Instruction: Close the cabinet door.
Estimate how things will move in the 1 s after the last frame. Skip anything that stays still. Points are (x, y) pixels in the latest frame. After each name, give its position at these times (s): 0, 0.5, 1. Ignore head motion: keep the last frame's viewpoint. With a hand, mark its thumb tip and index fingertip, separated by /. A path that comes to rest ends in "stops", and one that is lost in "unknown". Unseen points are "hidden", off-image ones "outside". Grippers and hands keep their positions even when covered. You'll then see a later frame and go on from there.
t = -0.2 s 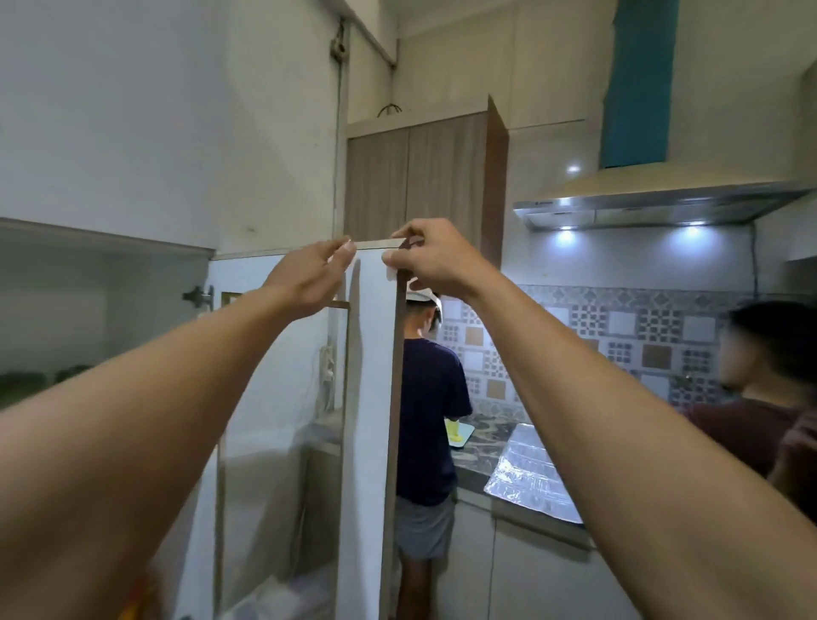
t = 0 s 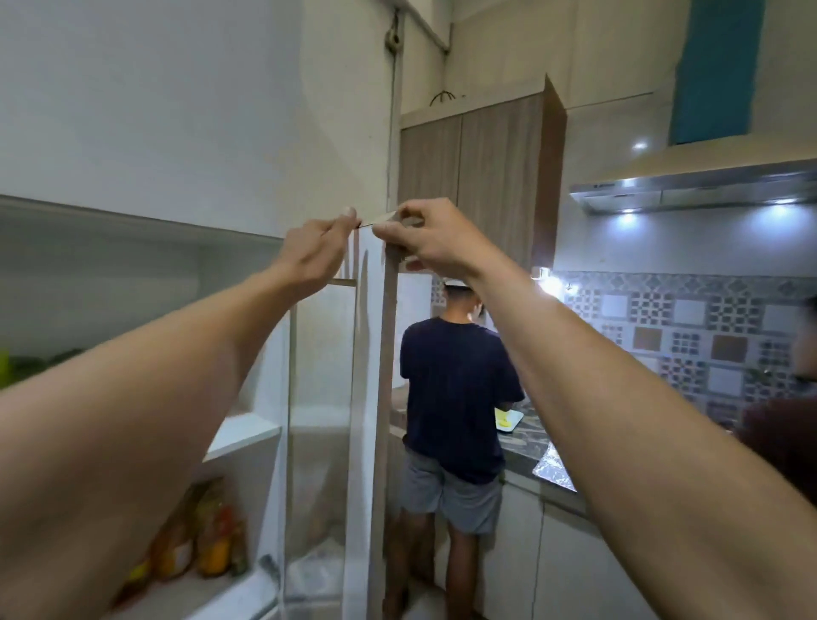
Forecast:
wood-framed glass cabinet door: (334, 428) (177, 442) (139, 398)
left hand: (352, 205)/(359, 225) (95, 159)/(113, 210) outside
right hand: (377, 225)/(381, 233) (119, 235)/(143, 212) (68, 289)/(90, 243)

